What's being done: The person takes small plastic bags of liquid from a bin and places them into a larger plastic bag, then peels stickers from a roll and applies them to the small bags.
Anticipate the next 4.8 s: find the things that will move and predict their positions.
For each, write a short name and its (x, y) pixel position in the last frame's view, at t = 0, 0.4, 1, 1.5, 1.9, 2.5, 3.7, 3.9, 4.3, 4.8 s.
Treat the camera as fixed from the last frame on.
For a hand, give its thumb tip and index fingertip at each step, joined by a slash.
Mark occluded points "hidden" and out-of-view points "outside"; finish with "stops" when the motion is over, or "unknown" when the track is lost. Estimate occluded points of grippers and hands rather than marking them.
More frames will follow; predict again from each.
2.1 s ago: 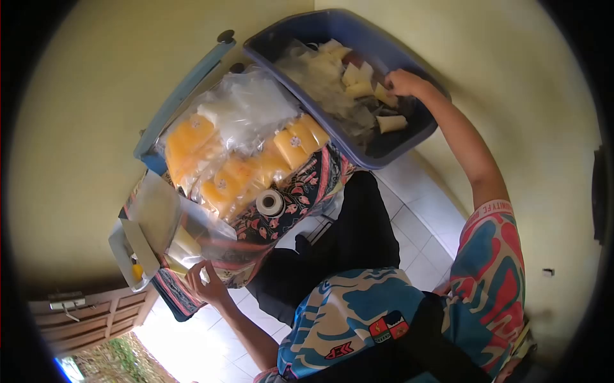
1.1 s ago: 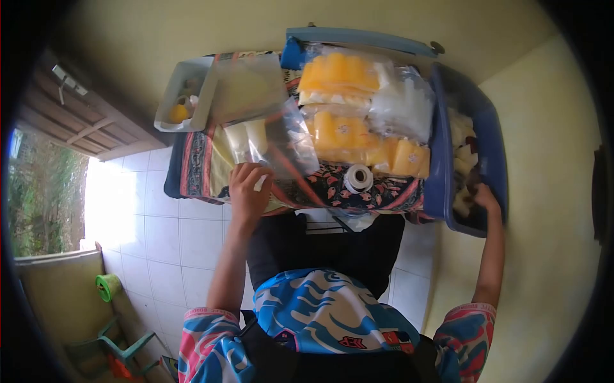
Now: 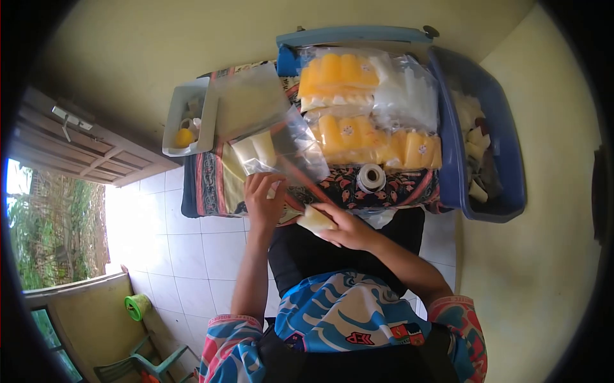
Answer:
large clear plastic bag: (276, 153) (272, 150) (267, 153) (268, 151) (276, 153) (293, 155) (285, 152) (286, 151) (280, 150) (271, 152)
small pouch of cream liquid: (315, 221) (293, 174) (285, 149) (279, 138) stops
small pouch of cream liquid: (478, 192) (478, 192) (478, 192) (478, 192) (478, 192) (469, 181) (503, 174) (479, 183) (337, 208) (297, 172)
left hand: (283, 182)/(281, 178) (279, 178)/(276, 176) (279, 180)/(277, 178) (281, 183)/(280, 183) (285, 186)/(283, 179) (305, 177)/(305, 172) (298, 180)/(295, 175) (297, 176)/(295, 172) (290, 174)/(288, 172) (275, 173)/(278, 166)
right hand: (319, 235)/(309, 206) (290, 188)/(296, 159) (283, 160)/(280, 131) (287, 149)/(284, 137) (292, 176)/(294, 169) (479, 185)/(479, 174) (512, 183)/(516, 176) (496, 194)/(502, 180) (358, 218)/(349, 218) (305, 199)/(299, 187)

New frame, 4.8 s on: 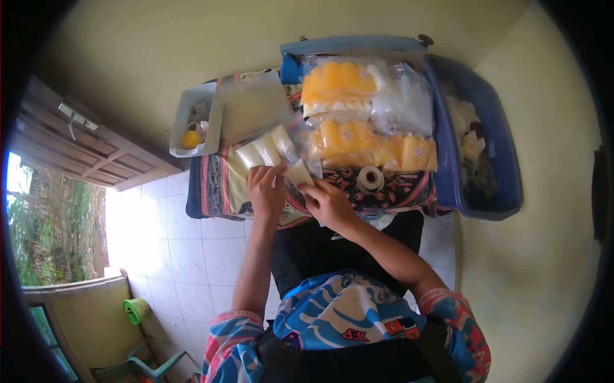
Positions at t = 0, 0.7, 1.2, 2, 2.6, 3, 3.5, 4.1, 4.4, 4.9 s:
large clear plastic bag: (275, 153) (274, 152) (275, 152) (274, 152) (276, 157) (277, 168) (278, 171) stops
small pouch of cream liquid: (283, 142) (283, 142) (283, 142) (283, 142) (281, 139) (283, 152) (284, 155) stops
small pouch of cream liquid: (299, 175) (297, 146) (300, 144) (294, 130) (295, 130) (300, 147) (300, 150) (300, 156) stops
left hand: (279, 174)/(282, 167) (290, 169)/(289, 165) (296, 170)/(295, 166) (297, 173)/(297, 170) (265, 195)/(266, 189) (253, 209)/(254, 206) (255, 209)/(255, 207) (264, 218)/(256, 210) (255, 215)/(248, 205) (258, 207)/(254, 196)
right hand: (307, 199)/(302, 187) (298, 172)/(297, 166) (303, 167)/(306, 157) (293, 164)/(301, 141) (318, 157)/(324, 143) (322, 188)/(321, 172) (325, 184)/(321, 174) (331, 203)/(322, 189) (330, 189)/(330, 178) (317, 188)/(318, 174)

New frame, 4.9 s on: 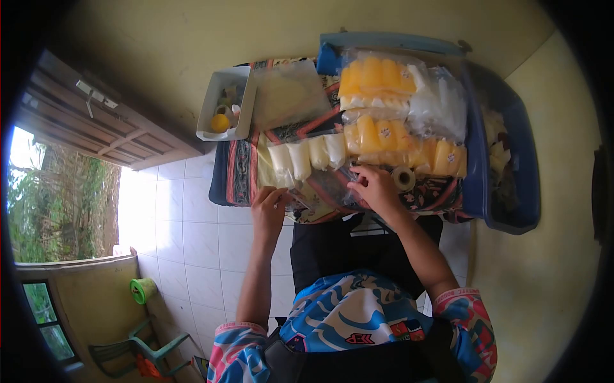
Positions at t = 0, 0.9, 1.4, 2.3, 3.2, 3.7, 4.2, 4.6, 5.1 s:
left hand: (287, 198)/(284, 187) (287, 187)/(283, 188) (286, 182)/(288, 181) (289, 196)/(295, 188) (284, 183)/(278, 187) (290, 194)/(295, 188) (282, 186)/(285, 182) (282, 177)/(282, 174) (283, 188)/(289, 178)
right hand: (350, 185)/(353, 170) (346, 172)/(351, 169) (345, 171)/(348, 168) (352, 177)/(347, 173) (348, 178)/(354, 174) (345, 179)/(342, 172) (346, 176)/(346, 171) (343, 166)/(346, 163) (344, 173)/(345, 167)

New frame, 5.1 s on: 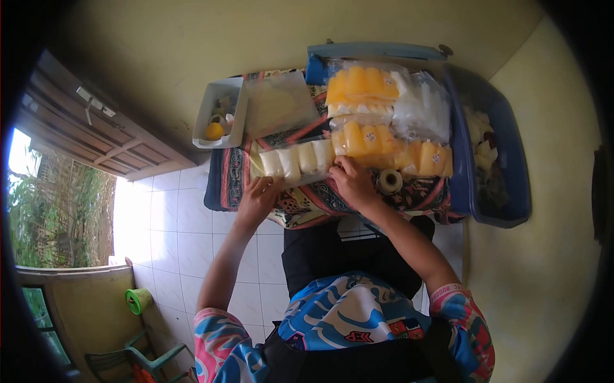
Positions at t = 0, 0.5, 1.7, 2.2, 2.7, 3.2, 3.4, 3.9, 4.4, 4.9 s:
large clear plastic bag: (296, 162) (295, 173) (297, 173) (294, 177) (301, 177) stops
small pouch of cream liquid: (307, 158) (305, 177) (302, 169) stops
small pouch of cream liquid: (323, 154) (326, 173) (314, 162) stops
left hand: (274, 192)/(281, 182) (254, 153)/(256, 156) (289, 156)/(295, 149) (286, 156)/(294, 149) (298, 152)/(300, 143) stops
right hand: (332, 176)/(333, 170) (322, 141)/(324, 146) (327, 164)/(326, 158) (436, 215)/(436, 211) (394, 205)/(399, 188) (395, 193)/(399, 183) (396, 194)/(403, 183) (404, 202)/(411, 196) (410, 203)/(410, 192) (393, 207)/(403, 196)

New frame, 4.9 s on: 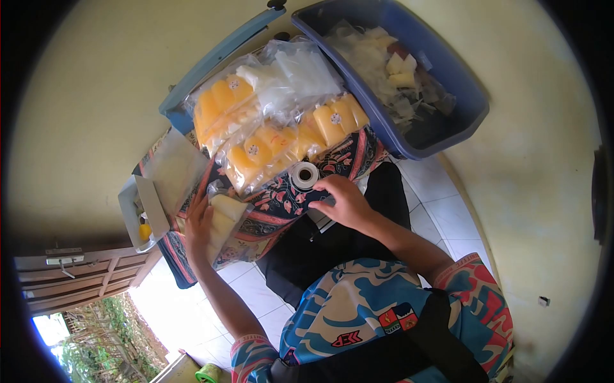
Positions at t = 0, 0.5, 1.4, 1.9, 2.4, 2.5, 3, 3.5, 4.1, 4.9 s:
right hand: (314, 204)/(316, 188) (317, 180)/(315, 177) (309, 185)/(312, 179) (309, 183)/(312, 179) (309, 184)/(312, 179) (309, 184)/(312, 179) (309, 184)/(312, 179) (309, 184)/(313, 181) (310, 185)/(312, 180) (320, 186)/(315, 182)

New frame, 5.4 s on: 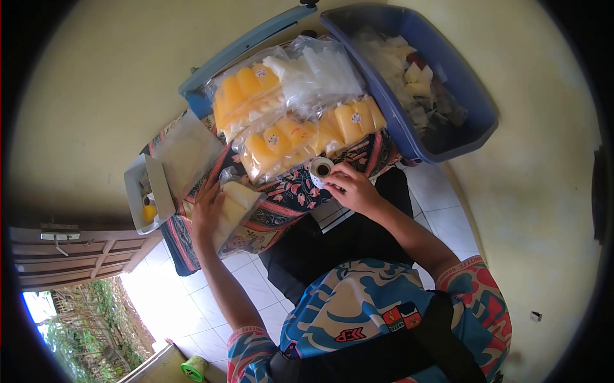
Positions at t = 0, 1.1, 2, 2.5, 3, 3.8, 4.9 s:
small round sticker: hidden hidden (333, 186) (331, 193) (260, 209) (239, 208) (230, 201)
right hand: (330, 186)/(325, 180) (329, 185)/(327, 182) (337, 192)/(338, 189) (337, 194)/(338, 191) (264, 208)/(266, 203) (244, 209)/(237, 201) (228, 197)/(225, 191)

